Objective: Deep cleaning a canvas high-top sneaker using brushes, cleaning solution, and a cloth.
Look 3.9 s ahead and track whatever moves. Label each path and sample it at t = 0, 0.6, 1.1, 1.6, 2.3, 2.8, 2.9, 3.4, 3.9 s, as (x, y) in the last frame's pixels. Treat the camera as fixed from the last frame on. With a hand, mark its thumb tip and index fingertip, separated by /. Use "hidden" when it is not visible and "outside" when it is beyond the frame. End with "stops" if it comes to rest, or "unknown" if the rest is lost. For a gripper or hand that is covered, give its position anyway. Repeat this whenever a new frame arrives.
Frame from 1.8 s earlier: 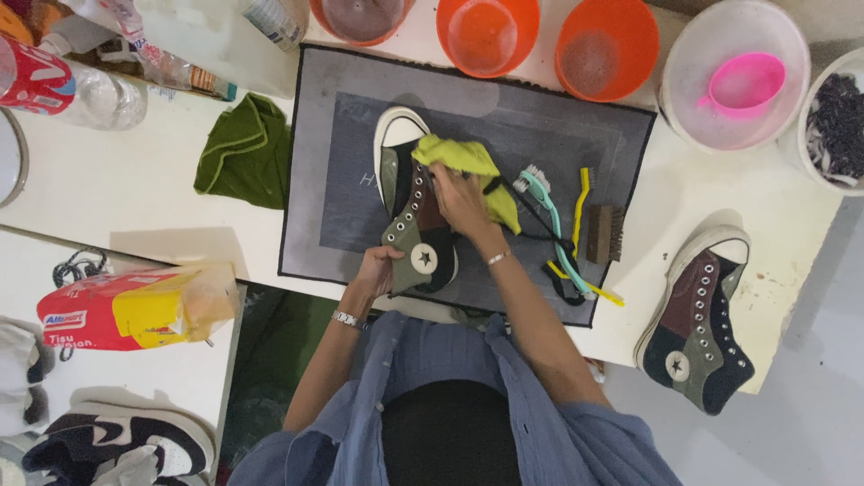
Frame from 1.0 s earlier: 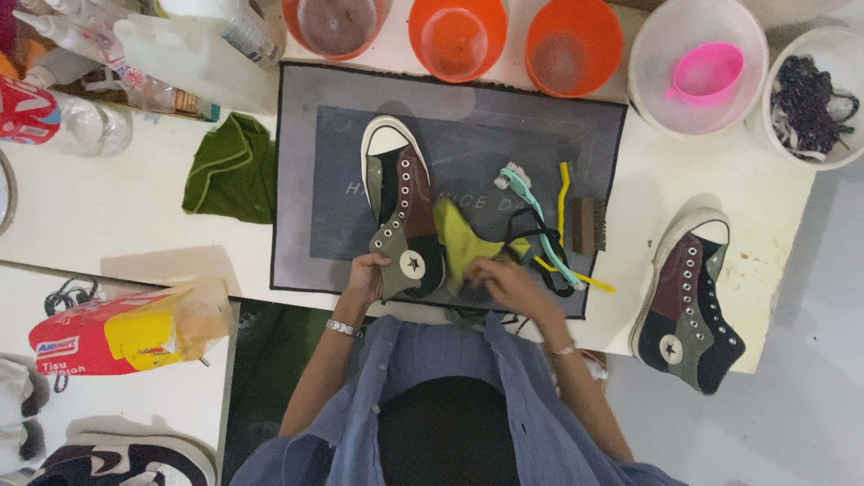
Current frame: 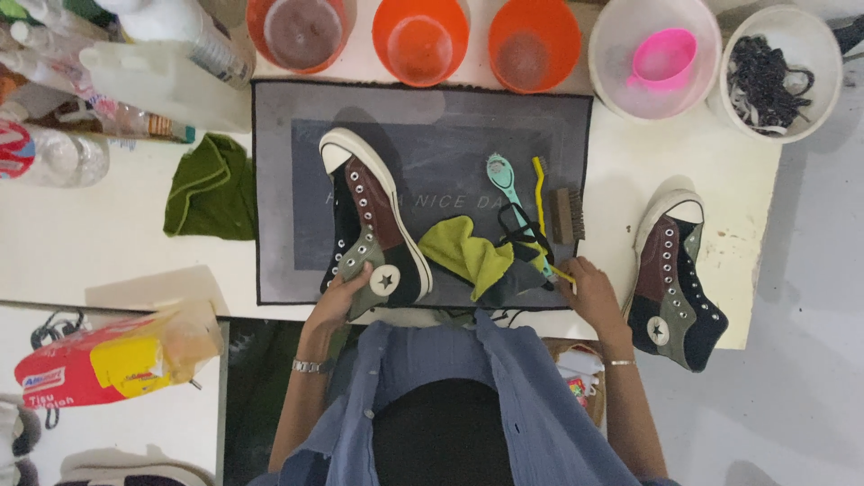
patchwork canvas high-top sneaker: (375, 227) (390, 266) (400, 258) (396, 259) (372, 240) (364, 242) (368, 236) (370, 220) (370, 224)
yellow cleaning brush: (563, 275) (591, 267) (463, 58) (438, 21) (466, 54) (420, 42) (420, 89) (386, 256) (401, 229)
left hand: (376, 258)/(377, 254) (354, 290)/(367, 281) (362, 279)/(378, 271) (359, 276)/(376, 276) (329, 241)/(346, 241) (323, 243)/(320, 267) (324, 233)/(315, 262) (327, 219)/(337, 243) (326, 217)/(337, 238)
right hand: (562, 282)/(561, 271) (610, 289)/(615, 283) (494, 71)/(481, 59) (469, 22)/(469, 16) (488, 40)/(485, 68) (432, 30)/(459, 10) (426, 69)/(438, 72) (375, 252)/(387, 253) (389, 219)/(404, 223)

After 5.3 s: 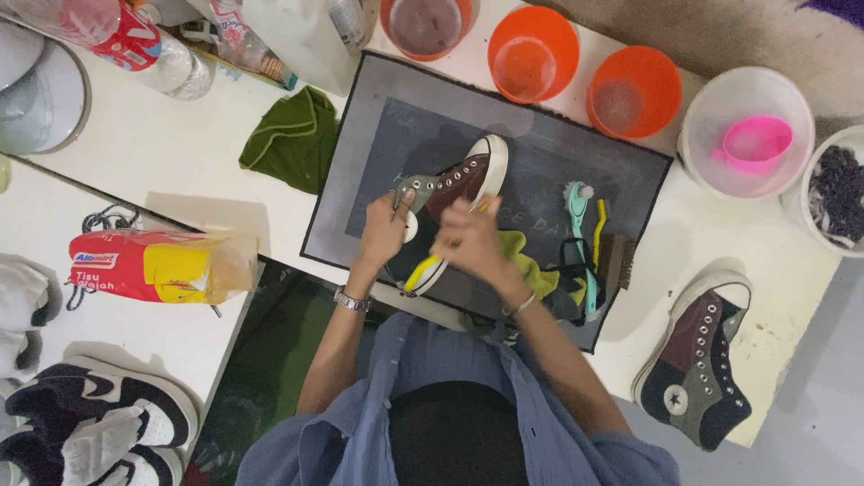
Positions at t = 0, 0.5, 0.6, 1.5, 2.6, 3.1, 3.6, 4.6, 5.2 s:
patchwork canvas high-top sneaker: (445, 205) (440, 216) (441, 216) (437, 216) (432, 219) (443, 220) (454, 217) (441, 221) (440, 215)
lime green and grey cloth: (528, 271) (528, 271) (528, 271) (528, 271) (528, 271) (491, 238) (492, 265) (491, 253) (481, 249)
yellow cleaning brush: (441, 251) (530, 202) (544, 204) (465, 222) (525, 212) (506, 229) (451, 278) (467, 236) (457, 240)
left hand: (410, 191)/(406, 216) (404, 197)/(403, 222) (403, 196)/(403, 222) (400, 196)/(384, 211) (398, 189)/(410, 209) (414, 198)/(418, 223) (426, 203)/(412, 220) (410, 208)/(421, 222) (404, 201)/(413, 212)
right hand: (429, 243)/(445, 246) (528, 183)/(537, 197) (544, 183)/(555, 203) (461, 210)/(473, 216) (516, 226)/(535, 226) (487, 229)/(496, 230) (456, 282)/(454, 273) (466, 246)/(470, 233) (456, 245)/(459, 234)

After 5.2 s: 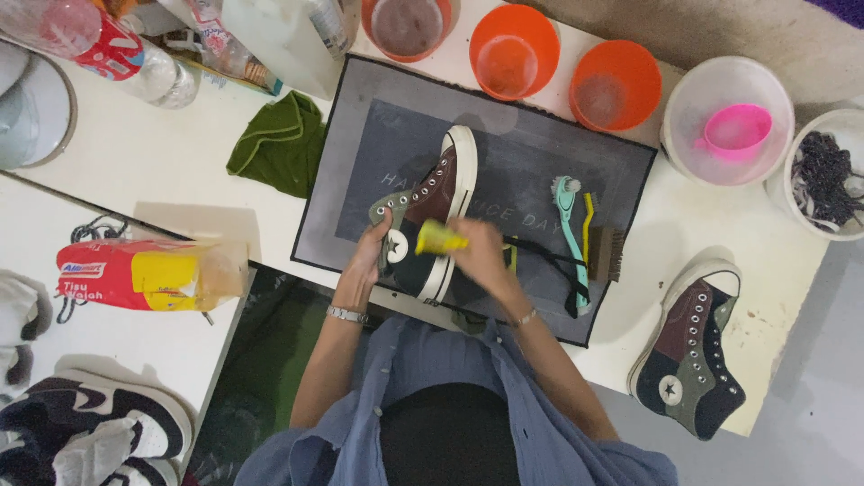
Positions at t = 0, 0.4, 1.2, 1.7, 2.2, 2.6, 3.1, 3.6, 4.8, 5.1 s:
patchwork canvas high-top sneaker: (428, 216) (426, 219) (434, 220) (427, 211) (435, 206) (435, 207) (434, 203) (436, 203) (443, 198) (445, 205)
lime green and grey cloth: (470, 248) (470, 262) (533, 238) stops
yellow cleaning brush: (445, 240) (430, 269) (538, 225) (493, 259) (475, 250) (477, 270) (458, 227) (475, 257) (479, 250) (589, 260)
left hand: (391, 203)/(401, 215) (398, 200)/(408, 216) (446, 257)/(430, 233) (444, 245)/(432, 233) (448, 242)/(442, 231) (450, 244)/(444, 232) (453, 238)/(446, 227) (453, 241)/(447, 233) (459, 229)/(452, 220) (464, 233)/(456, 236)
right hand: (445, 245)/(447, 234) (435, 263)/(441, 255) (543, 249)/(547, 222) (508, 291)/(504, 262) (493, 290)/(483, 258) (497, 313)/(487, 280) (473, 260)/(467, 231) (493, 292)/(483, 266) (491, 283)/(486, 264) (573, 264)/(574, 281)

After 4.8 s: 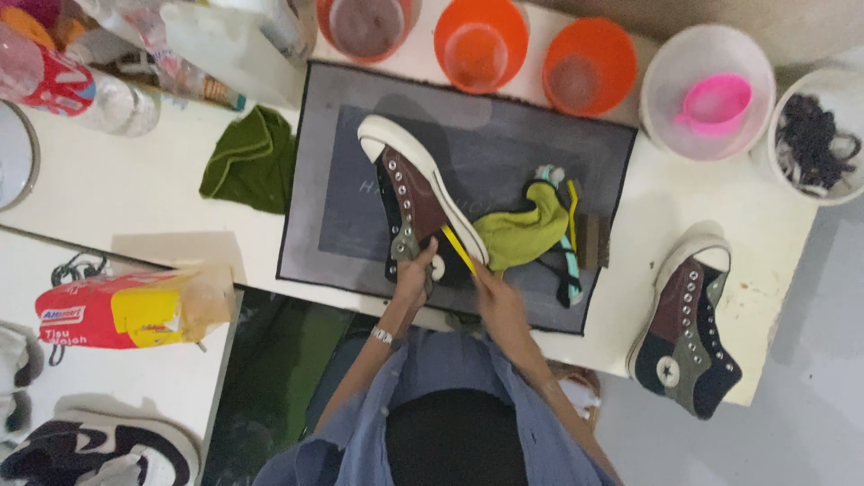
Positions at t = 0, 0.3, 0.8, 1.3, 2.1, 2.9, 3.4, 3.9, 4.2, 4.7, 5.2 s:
patchwork canvas high-top sneaker: (419, 203) (421, 210) (421, 209) (417, 203) (416, 205) (418, 203) (424, 233) (416, 241) (386, 224) (367, 221) (379, 210)
lime green and grey cloth: (524, 231) (524, 231) (499, 248) (482, 221) (471, 234) (563, 263) (536, 268) stops
yellow cleaning brush: (462, 251) (574, 249) (515, 230) (445, 237) (481, 192) (657, 270) (570, 226) (535, 74) (495, 60) stops
left hand: (438, 233)/(431, 223) (443, 237)/(436, 240) (444, 242)/(436, 248) (446, 236)/(443, 241) (455, 258)/(448, 253) (366, 211)/(398, 211) (319, 221)/(401, 199) (326, 271)/(398, 238) (355, 274)/(360, 228) (323, 245)/(343, 244) (309, 215)/(344, 193)
right hand: (476, 284)/(470, 265) (559, 255)/(561, 272) (505, 246)/(503, 247) (462, 247)/(461, 247) (467, 216)/(461, 216) (636, 282)/(631, 277) (560, 242)/(545, 238) (555, 101)/(552, 84) (513, 79)/(509, 63) (521, 72)/(518, 50) (517, 70)/(514, 57)

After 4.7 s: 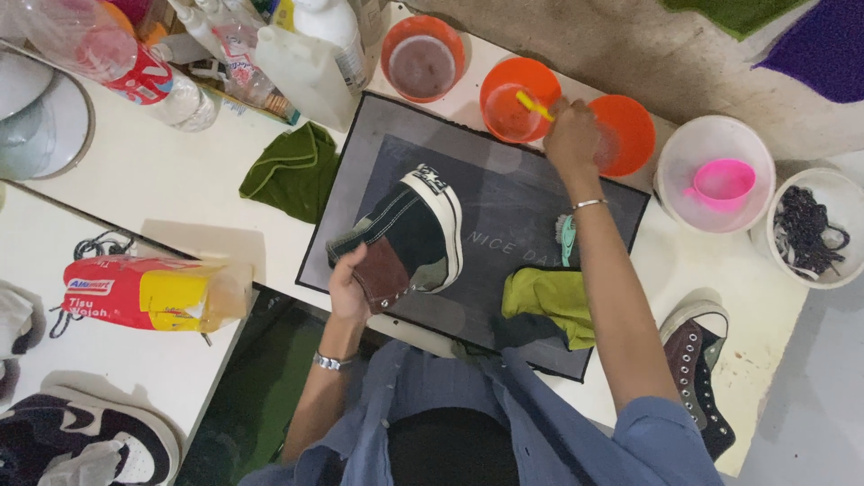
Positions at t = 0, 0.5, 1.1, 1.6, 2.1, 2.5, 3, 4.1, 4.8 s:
patchwork canvas high-top sneaker: (408, 239) (415, 232) (416, 202) (423, 196) (422, 197) (424, 202) (432, 218) (456, 249) (445, 250)
yellow cleaning brush: (540, 109) (537, 113) (554, 122) (478, 211) (479, 209) (479, 192) (452, 219) (580, 181) (503, 256)
left hand: (363, 255)/(381, 257) (352, 226)/(385, 211) (373, 171)/(398, 181) (382, 147)/(407, 167) (385, 150)/(412, 170) (381, 158)/(406, 176) (365, 160)/(430, 188) (353, 222)/(458, 225) (355, 248)/(438, 231)
right hand: (556, 130)/(557, 111) (554, 128)/(553, 116) (573, 133)/(569, 123) (464, 223)/(479, 209) (480, 221)/(487, 214) (463, 202)/(485, 192) (438, 230)/(462, 217) (569, 172)/(586, 188) (512, 256)/(517, 270)

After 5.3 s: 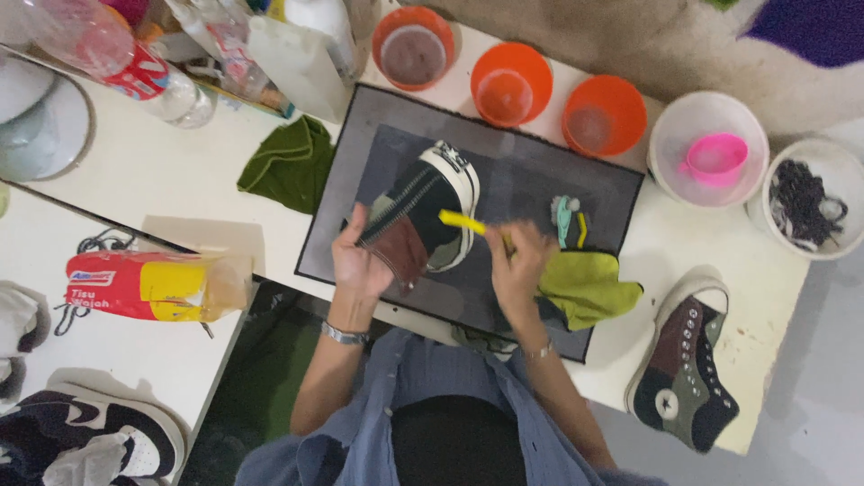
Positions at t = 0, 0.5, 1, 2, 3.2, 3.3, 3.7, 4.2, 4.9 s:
patchwork canvas high-top sneaker: (421, 216) (418, 204) (419, 189) (421, 189) (430, 190) (429, 191) (415, 182) (429, 196) (431, 196)
yellow cleaning brush: (479, 228) (460, 240) (476, 228) (469, 181) (537, 103) (539, 106) (580, 6) (577, 31) (461, 196)
left hand: (359, 209)/(395, 204) (346, 180)/(384, 181) (343, 156)/(390, 164) (356, 143)/(402, 156) (346, 199)/(430, 173) (375, 211)/(415, 186) (369, 162)/(385, 162) (385, 175)/(396, 172) (392, 170)/(414, 167)
right hand: (490, 228)/(492, 241) (466, 243)/(471, 252) (475, 230)/(488, 230) (470, 169)/(479, 184) (542, 131)/(552, 89) (545, 123)/(548, 97) (603, 19)/(595, 16) (593, 45)/(590, 35) (443, 209)/(466, 198)

